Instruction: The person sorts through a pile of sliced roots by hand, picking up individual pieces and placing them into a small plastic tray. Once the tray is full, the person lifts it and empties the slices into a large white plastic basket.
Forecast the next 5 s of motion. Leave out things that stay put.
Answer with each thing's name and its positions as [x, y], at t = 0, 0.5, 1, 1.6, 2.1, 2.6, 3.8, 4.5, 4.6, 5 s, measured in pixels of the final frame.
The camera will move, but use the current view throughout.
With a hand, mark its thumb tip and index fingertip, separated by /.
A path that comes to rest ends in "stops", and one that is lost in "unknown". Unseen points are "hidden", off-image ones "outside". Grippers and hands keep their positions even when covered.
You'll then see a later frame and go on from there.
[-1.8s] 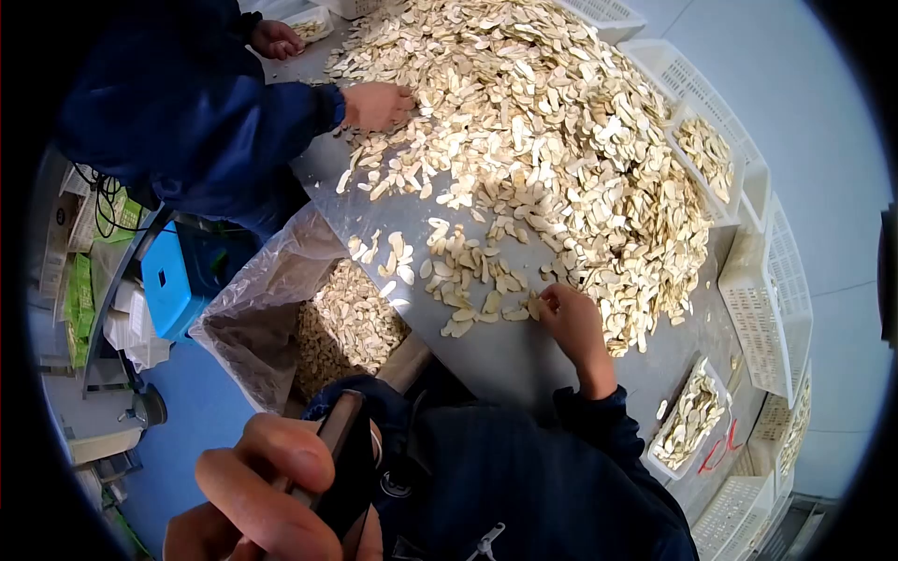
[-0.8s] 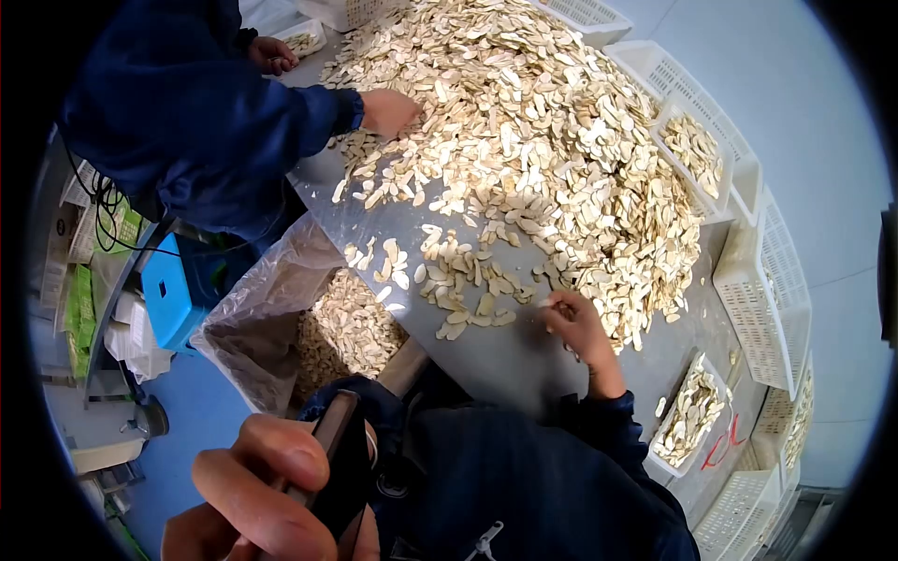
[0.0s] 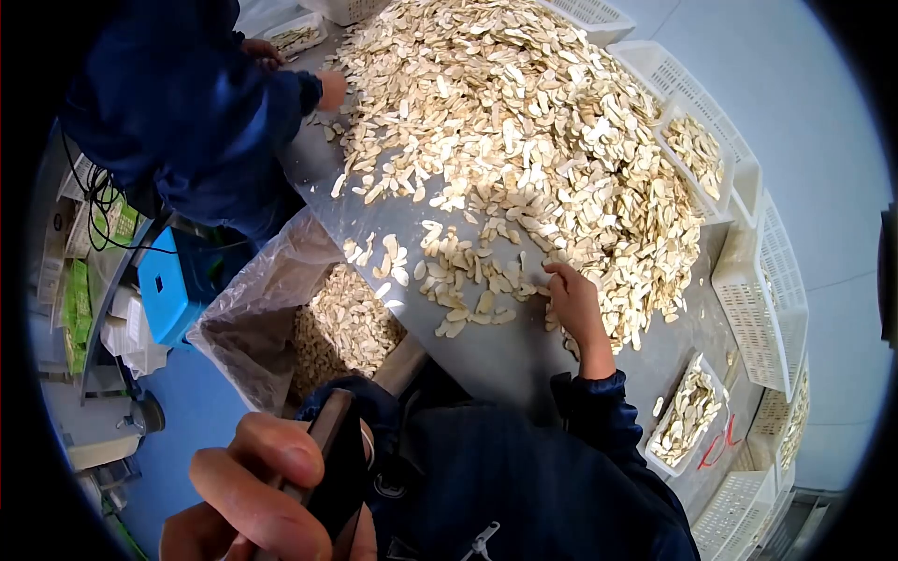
black smartphone: [330, 471] [340, 469] [339, 469] [337, 461] [345, 464] hidden [322, 476] [346, 490] [365, 499] [469, 550]
handful of pale root slices: hidden hidden hidden hidden hidden hidden [490, 303] [523, 307] [546, 307] [600, 328]
right hand: [552, 279]/[547, 274] [541, 295]/[544, 289] [538, 287]/[535, 290] [543, 284]/[544, 286] [532, 306]/[537, 289] [538, 309]/[530, 298] [491, 296]/[484, 290] [553, 271]/[518, 272] [571, 279]/[545, 271] [621, 323]/[616, 287]

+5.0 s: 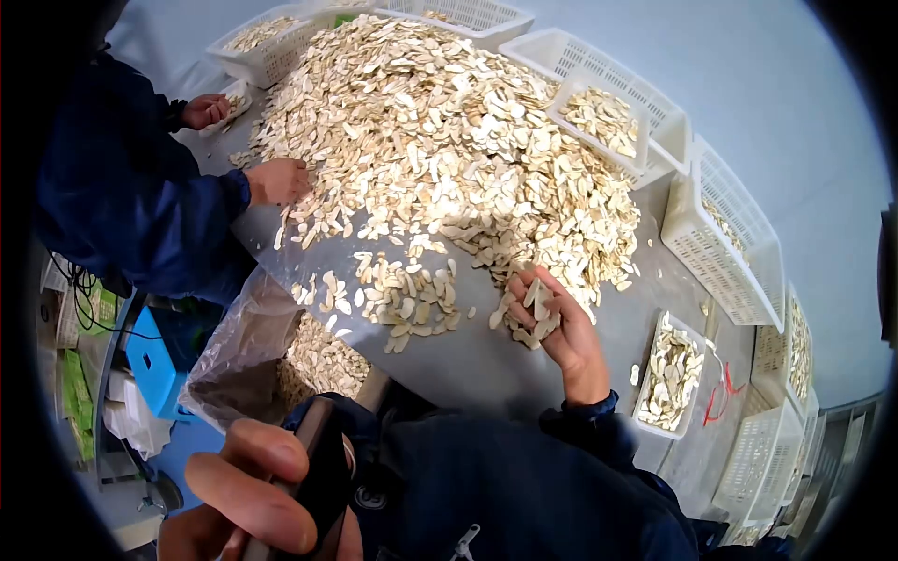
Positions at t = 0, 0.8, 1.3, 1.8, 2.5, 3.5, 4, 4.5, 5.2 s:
black smartphone: [313, 477] [430, 552] [455, 546] [459, 524] [462, 503] [486, 488] [313, 497] [216, 449] [184, 451]
handful of pale root slices: [533, 310] [663, 371] [671, 373] [671, 373] [671, 373] [671, 373] [671, 373] hidden hidden
single oval root slice: [634, 374] [634, 374] [634, 374] [632, 374] [640, 384] [691, 366] [489, 304] [440, 265] hidden
batch of loose root slices: [407, 296] [407, 296] [407, 296] [407, 296] [407, 296] [407, 296] [407, 296] [396, 297] [308, 345]
right hand: [547, 299]/[536, 267] [676, 362]/[676, 350] [708, 385]/[708, 379] [630, 376]/[641, 364] [642, 387]/[644, 379] [690, 370]/[692, 370] [508, 325]/[511, 310] [408, 345]/[422, 285] [344, 285]/[334, 258]

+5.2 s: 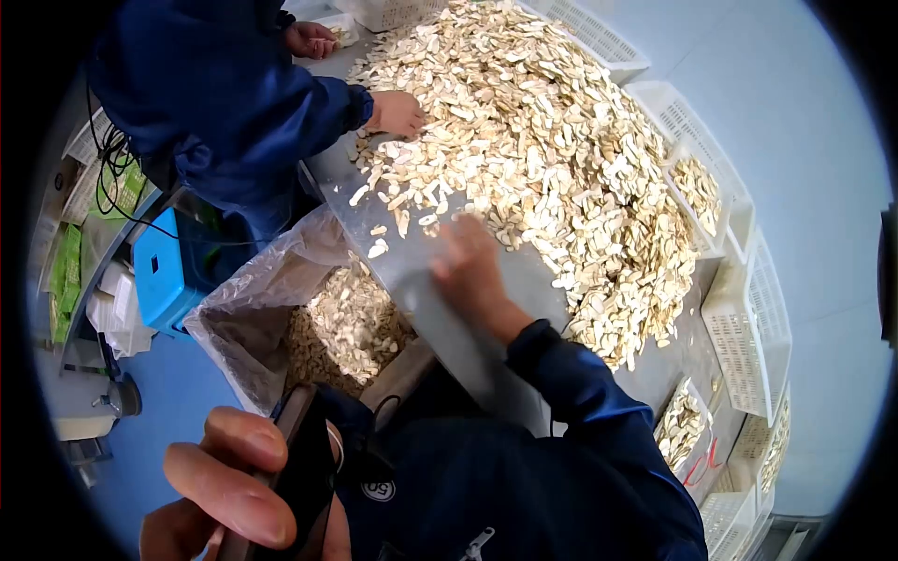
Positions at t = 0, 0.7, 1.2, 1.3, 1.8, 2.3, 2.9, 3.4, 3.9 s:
black smartphone: [296, 470] [303, 449] [335, 444] [339, 445] [338, 438] [349, 444] [367, 427] [378, 407] [387, 392]
small bunch of root slices: hidden [449, 263] [449, 263] [463, 265] [476, 303] [476, 303] [479, 303] [480, 295] [504, 286]
right hand: [437, 265]/[436, 235] [506, 234]/[513, 213] [492, 264]/[494, 243] [478, 266]/[480, 245] [492, 275]/[490, 262] [510, 284]/[507, 271] [486, 306]/[484, 293] [480, 304]/[478, 295] [501, 327]/[493, 330]

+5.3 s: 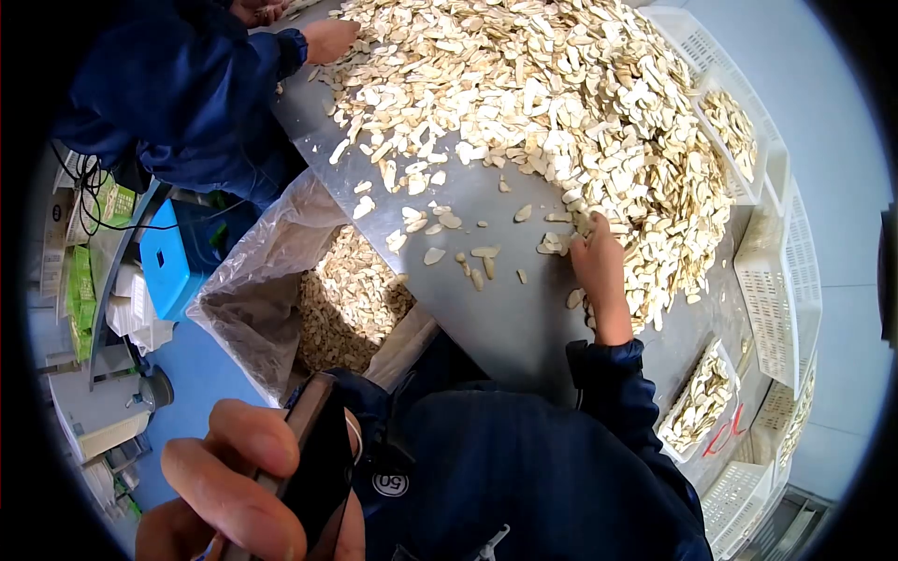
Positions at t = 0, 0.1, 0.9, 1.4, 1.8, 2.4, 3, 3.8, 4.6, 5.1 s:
black smartphone: [309, 463] [308, 465] [301, 467] [311, 482] [319, 474] [309, 478] [318, 488] [309, 473] [313, 485] [304, 480]
small bunch of root slices: [480, 264] [480, 264] [480, 264] [498, 248] [497, 247] [497, 247] [494, 246] [491, 252] [491, 252] [480, 251]
right hand: [580, 236]/[594, 216] [581, 230]/[590, 213] [551, 233]/[552, 222] [518, 227]/[525, 221] [532, 236]/[529, 234] [533, 239]/[527, 236] [512, 239]/[524, 243] [526, 218]/[519, 222] [516, 231]/[510, 234] [504, 220]/[496, 217]

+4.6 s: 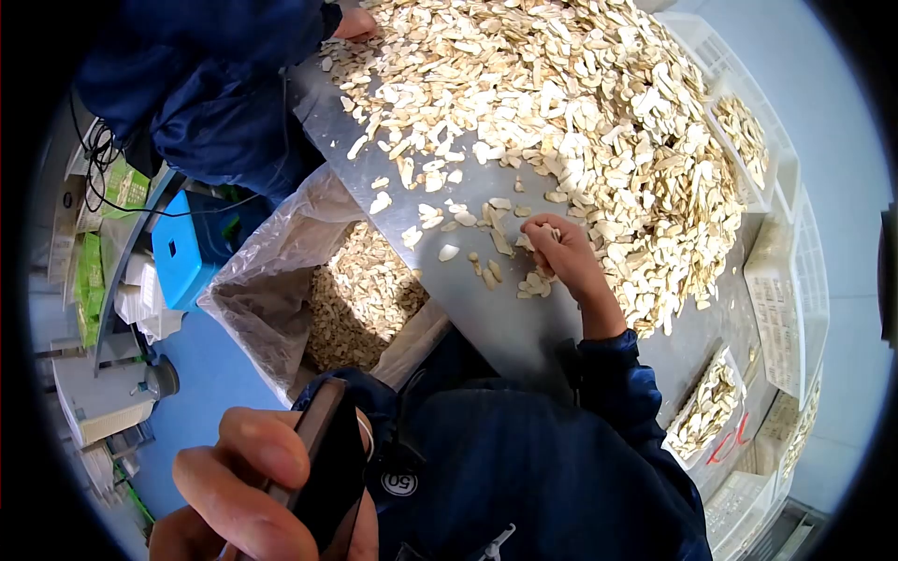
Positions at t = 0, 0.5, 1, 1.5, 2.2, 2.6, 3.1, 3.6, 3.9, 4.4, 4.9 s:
black smartphone: [326, 467] [316, 462] hidden hidden [367, 519] [397, 550] outside outside outside [241, 509] [230, 483]
small bunch of root slices: [505, 250] [495, 249] [496, 266] [496, 266] [496, 266] [496, 266] [496, 266] [496, 266] [504, 265] [445, 241] [407, 253]
right hand: [531, 230]/[525, 233] [520, 219]/[511, 217] [557, 287]/[560, 272] [552, 294]/[556, 289] [545, 360]/[549, 346] [557, 363]/[558, 341] [561, 364]/[558, 354] [528, 351]/[521, 349] [560, 284]/[560, 266] [509, 241]/[507, 214] [431, 238]/[416, 216]

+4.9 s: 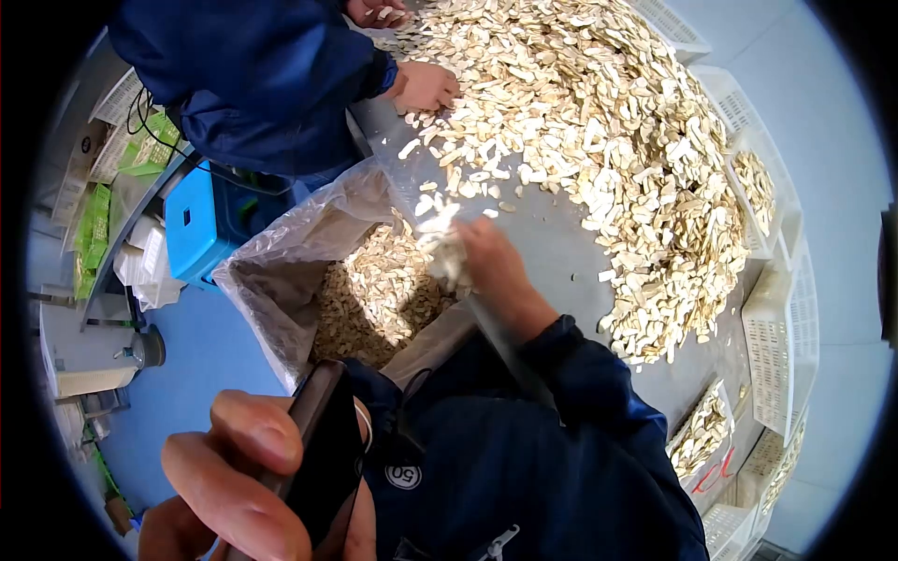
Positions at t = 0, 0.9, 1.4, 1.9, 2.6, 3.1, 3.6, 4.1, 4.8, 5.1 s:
black smartphone: [314, 456] [341, 456] [372, 446] [397, 449] [414, 457] [401, 447] [386, 451] [382, 468] [446, 483] [462, 494]
clump of pale root slices: hidden [594, 192] [575, 201] [570, 210] [565, 231] [539, 251] [532, 261] stops
single white root slice: hidden hidden hidden hidden hidden hidden hidden [523, 232] [582, 258] [681, 238]
right hand: [476, 246]/[464, 223] [602, 210]/[602, 186] [598, 209]/[592, 189] [606, 214]/[599, 192] [589, 214]/[581, 196] [579, 223]/[568, 213] [557, 236]/[556, 223] [531, 233]/[537, 233] [591, 261]/[585, 267] [683, 240]/[679, 253]

